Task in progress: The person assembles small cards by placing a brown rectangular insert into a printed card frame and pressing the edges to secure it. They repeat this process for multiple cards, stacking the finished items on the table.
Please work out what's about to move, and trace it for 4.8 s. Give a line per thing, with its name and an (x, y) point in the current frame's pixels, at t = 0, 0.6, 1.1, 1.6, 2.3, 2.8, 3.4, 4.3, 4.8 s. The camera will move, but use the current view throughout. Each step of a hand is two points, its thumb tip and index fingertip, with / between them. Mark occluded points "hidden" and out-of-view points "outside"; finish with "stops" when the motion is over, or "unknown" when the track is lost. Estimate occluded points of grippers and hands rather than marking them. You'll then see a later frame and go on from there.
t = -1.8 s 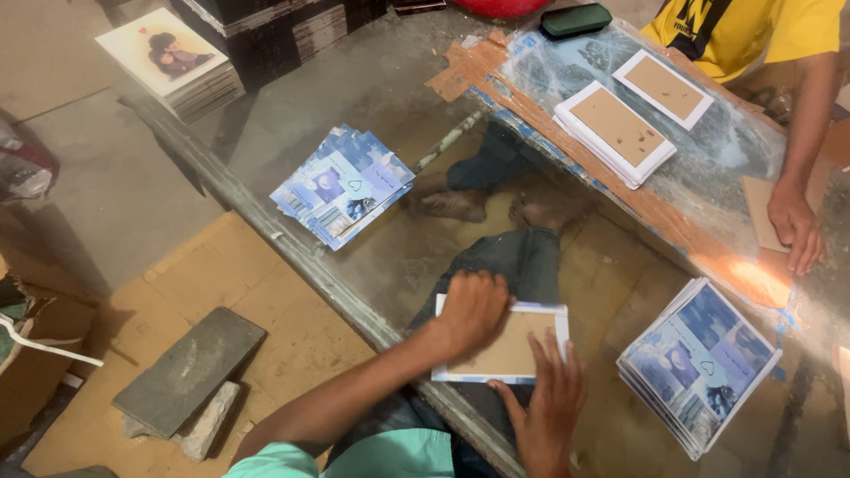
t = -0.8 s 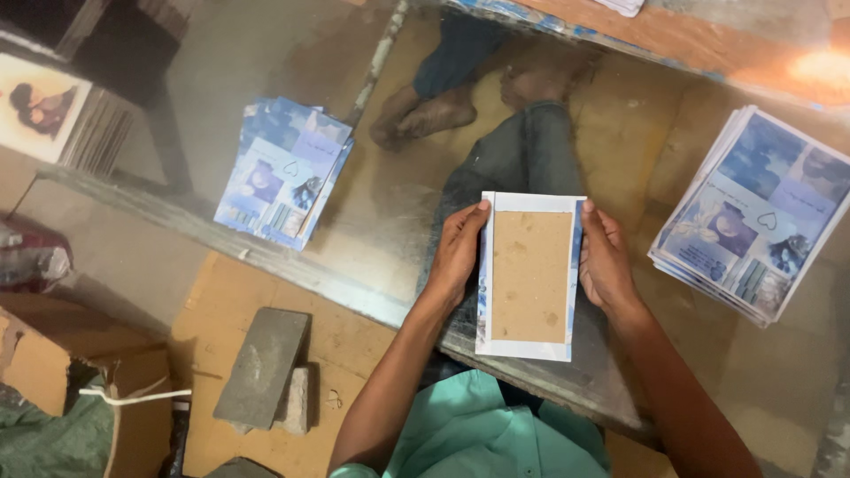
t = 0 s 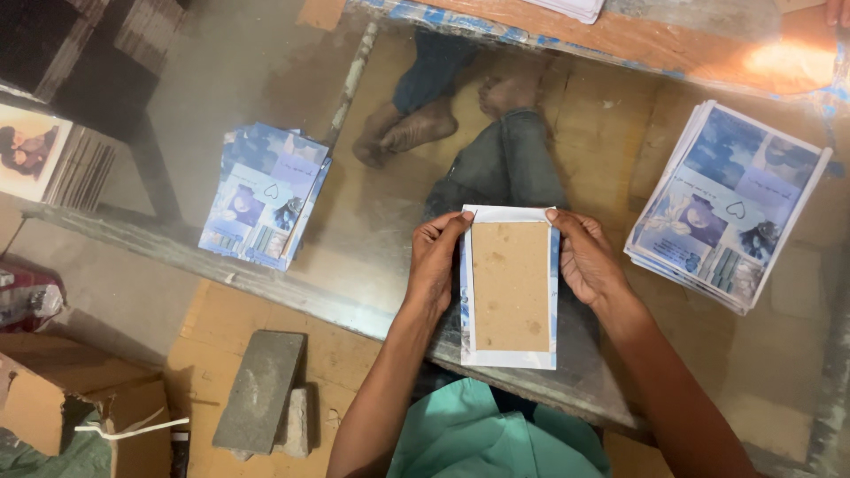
blue printed card with brown insert: (510, 287) (507, 297) (511, 297) (506, 295) (503, 298) (500, 300) (533, 123) (515, 286) (515, 293)
left hand: (469, 214)/(482, 220) (467, 230)/(473, 219) (490, 272)/(495, 236) (470, 169)/(475, 140) (534, 132)/(555, 90) (548, 167)/(550, 146) (451, 179)/(456, 151) (474, 222)/(491, 239) (468, 239)/(482, 230)
right hand: (553, 212)/(543, 219) (531, 242)/(529, 227) (510, 283)/(502, 211) (507, 278)/(499, 233) (501, 276)/(554, 210) (497, 284)/(550, 202) (534, 267)/(622, 203) (567, 220)/(547, 227) (556, 231)/(541, 232)

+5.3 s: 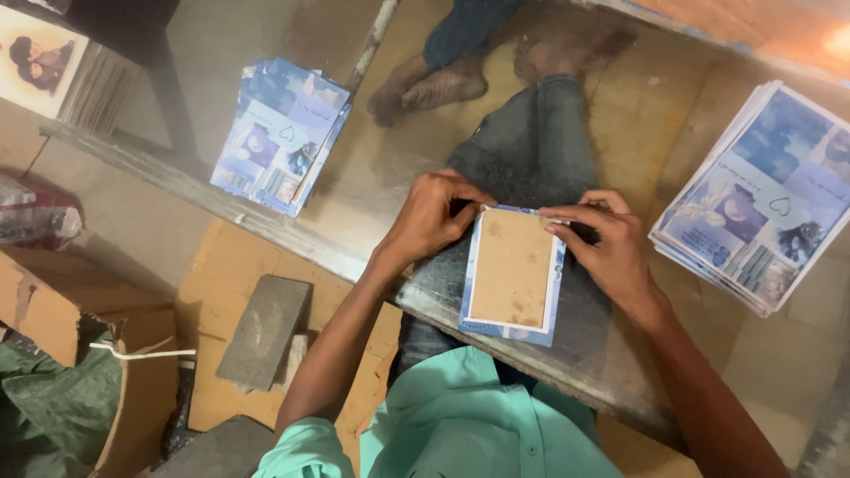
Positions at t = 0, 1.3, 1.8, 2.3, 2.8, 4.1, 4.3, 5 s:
blue printed card with brown insert: (513, 274) (499, 271) (499, 265) (491, 228) (245, 80) (282, 119) stops
blue printed card with brown insert: (766, 197) (766, 197) (766, 197) (766, 197) (766, 197) (766, 197) (789, 172) (796, 172)
left hand: (472, 206)/(491, 198) (550, 203)/(582, 171) (624, 201)/(650, 169) (525, 194)/(499, 185) (208, 142)/(149, 115) (393, 236)/(390, 223) (393, 241)/(390, 228) (430, 221)/(402, 184)
right hand: (549, 230)/(548, 207) (513, 276)/(556, 208) (511, 271)/(584, 203) (502, 294)/(545, 225) (519, 262)/(566, 198) (717, 216)/(729, 207) (725, 215)/(744, 211) (830, 198)/(819, 200)

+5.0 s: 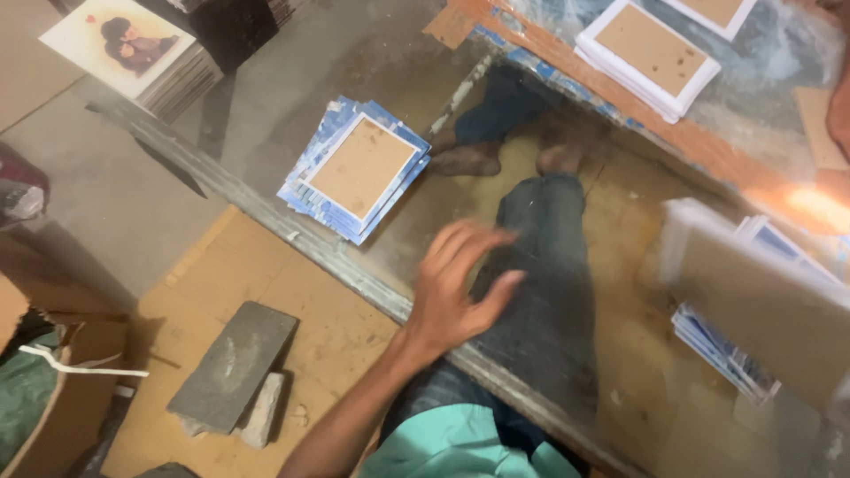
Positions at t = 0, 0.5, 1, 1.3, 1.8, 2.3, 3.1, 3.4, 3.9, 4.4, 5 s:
blue printed card with brown insert: (764, 305) (570, 354) (538, 283) (538, 278) (541, 270) (539, 278) (552, 287) (586, 283) (573, 330) (556, 271) (550, 271)
left hand: (518, 273)/(507, 237) (527, 334)/(575, 316) (510, 271)/(534, 242) (501, 285)/(528, 258) (507, 285)/(528, 266) (598, 333)/(578, 255) (521, 261)/(495, 267) (513, 281)/(520, 261) (524, 311)/(561, 291) (517, 271)/(540, 238) (516, 281)/(533, 262)
right hand: (778, 331)/(769, 332) (630, 311)/(611, 281) (568, 282)/(562, 259) (556, 295)/(560, 262) (528, 295)/(548, 245) (538, 318)/(579, 265) (521, 321)/(627, 285) (566, 325)/(553, 306) (586, 322)/(595, 287) (561, 284)/(563, 258) (533, 297)/(544, 261)

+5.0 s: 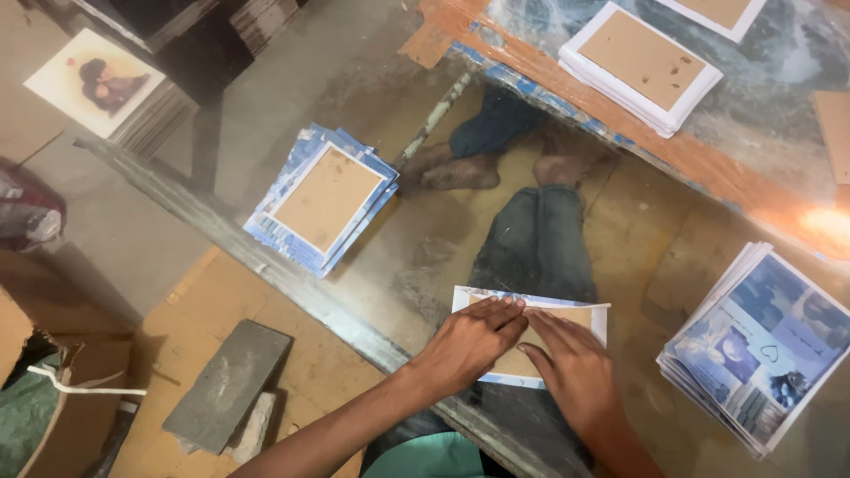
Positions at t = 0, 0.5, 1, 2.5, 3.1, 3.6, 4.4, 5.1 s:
blue printed card with brown insert: (529, 340) (517, 331) (526, 334) (531, 366) (528, 363) (525, 372) stops
left hand: (502, 336)/(521, 314) (534, 341)/(535, 300) (485, 338)/(454, 282) (511, 283)/(525, 298) (517, 287)/(523, 289) (509, 294)/(514, 283) (522, 338)/(530, 318) (574, 294)/(608, 273)
right hand: (525, 346)/(537, 306) (538, 359)/(585, 298) (523, 365)/(576, 301) (602, 307)/(580, 312) (589, 305)/(566, 304) (567, 324)/(572, 306) (535, 368)/(543, 303) (537, 365)/(574, 307)

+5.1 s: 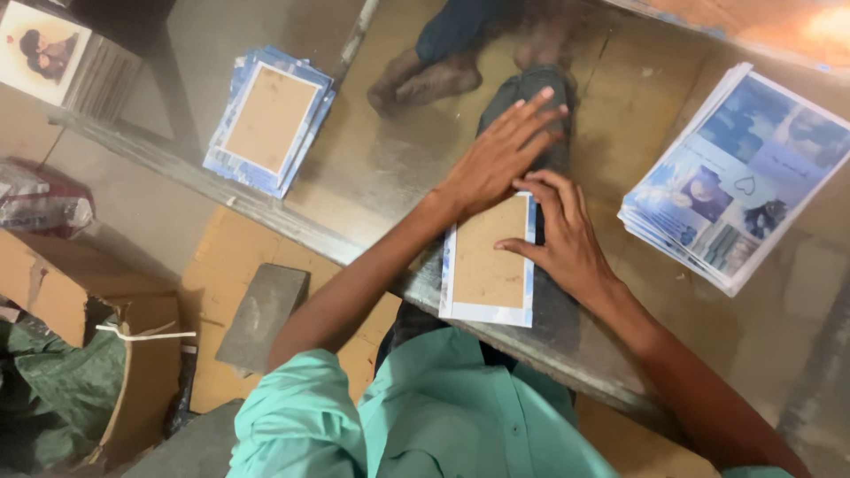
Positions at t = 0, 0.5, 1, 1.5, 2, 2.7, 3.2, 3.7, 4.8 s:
blue printed card with brown insert: (489, 258) (479, 260) (485, 259) (554, 143) (512, 256) (500, 256) (493, 256) (493, 258) (470, 262)
left hand: (530, 174)/(558, 142) (596, 168)/(620, 137) (517, 173)/(508, 158) (471, 195)/(476, 204) (477, 187)/(487, 208) (460, 177)/(477, 204) (467, 178)/(474, 198) (470, 188)/(479, 190) (470, 237)/(482, 202)
right hand: (496, 249)/(521, 183) (490, 251)/(552, 169) (484, 287)/(530, 181) (557, 219)/(613, 168) (570, 193)/(539, 190) (566, 193)/(546, 199) (545, 201)/(532, 200) (546, 198)/(534, 195) (510, 227)/(511, 213)

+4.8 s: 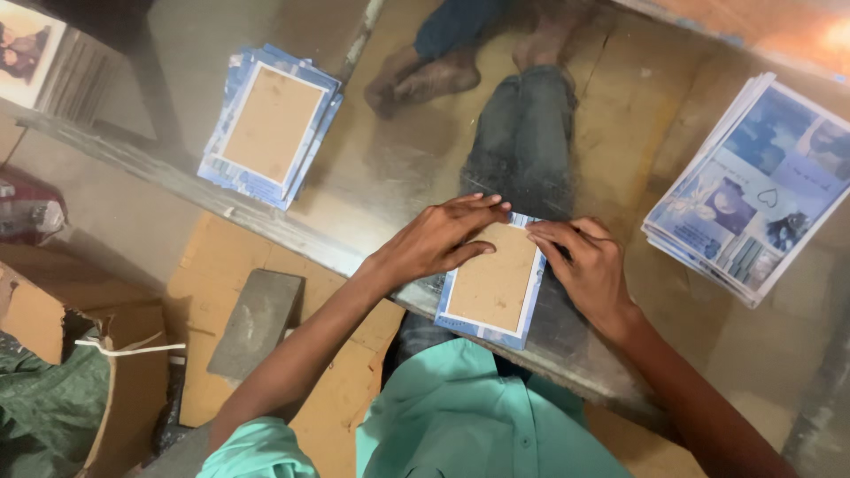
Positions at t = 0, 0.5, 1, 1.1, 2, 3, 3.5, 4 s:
blue printed card with brown insert: (493, 276) (495, 284) (505, 273) (505, 274) (500, 285) (471, 260) (262, 126) (257, 128)
blue printed card with brown insert: (757, 189) (757, 189) (757, 189) (757, 189) (757, 189) (757, 189) (757, 189) (780, 170)
left hand: (495, 251)/(508, 215) (500, 246)/(498, 223) (562, 86)/(569, 58) (567, 152)/(591, 113) (591, 122)/(612, 82) (488, 224)/(473, 217) (275, 180)/(233, 130) (405, 229)/(401, 218)
right hand: (534, 239)/(536, 225) (504, 289)/(510, 219) (517, 277)/(528, 233) (519, 276)/(541, 228) (501, 289)/(581, 206) (498, 301)/(559, 264) (521, 260)/(573, 209) (659, 233)/(707, 199)

